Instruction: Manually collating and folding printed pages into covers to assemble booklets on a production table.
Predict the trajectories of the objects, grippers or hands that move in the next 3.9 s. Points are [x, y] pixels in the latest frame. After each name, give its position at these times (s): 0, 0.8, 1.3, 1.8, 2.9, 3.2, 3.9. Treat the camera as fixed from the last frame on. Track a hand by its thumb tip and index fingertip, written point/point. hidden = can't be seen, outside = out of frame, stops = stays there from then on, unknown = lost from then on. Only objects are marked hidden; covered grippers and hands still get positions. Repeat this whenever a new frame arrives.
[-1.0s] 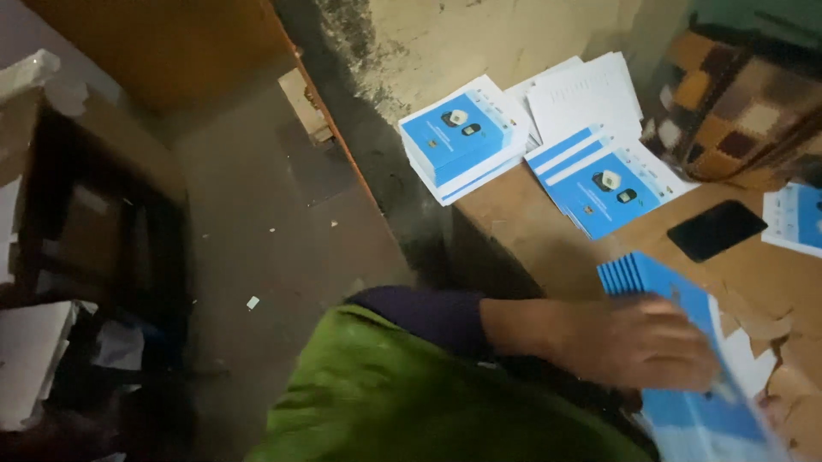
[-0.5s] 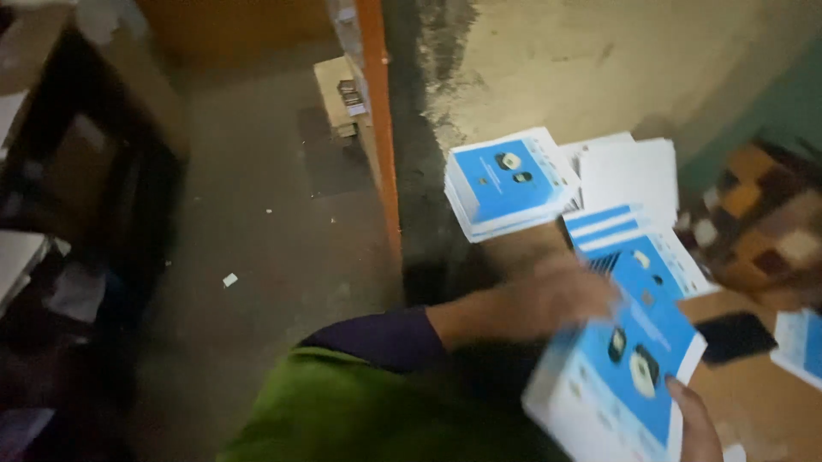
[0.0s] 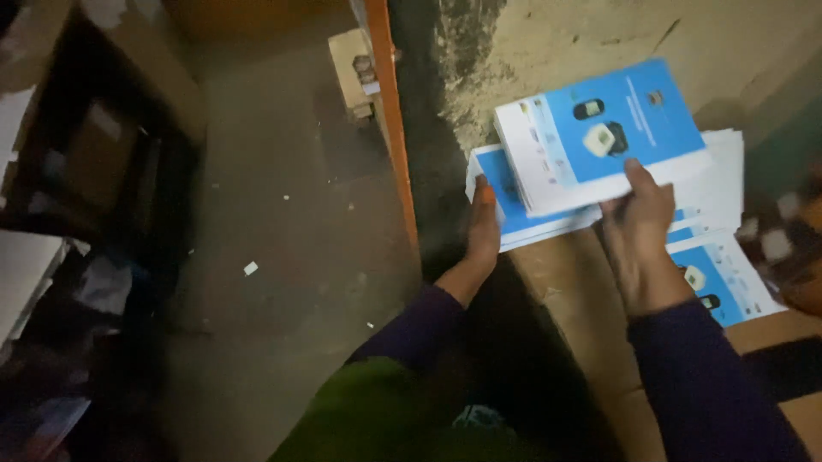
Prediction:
stack of blue booklets: [601, 139] [558, 157] stops
blue and white booklet cover: [714, 282] [714, 282] [714, 282] [714, 282] [783, 333] outside outside
left hand: [485, 195]/[477, 179] [496, 181]/[479, 169] [491, 191]/[476, 178] [597, 377]/[600, 380] [701, 335]/[735, 321] outside outside
right hand: [629, 162]/[631, 154] [628, 192]/[622, 211] [594, 238]/[620, 238] outside outside outside outside

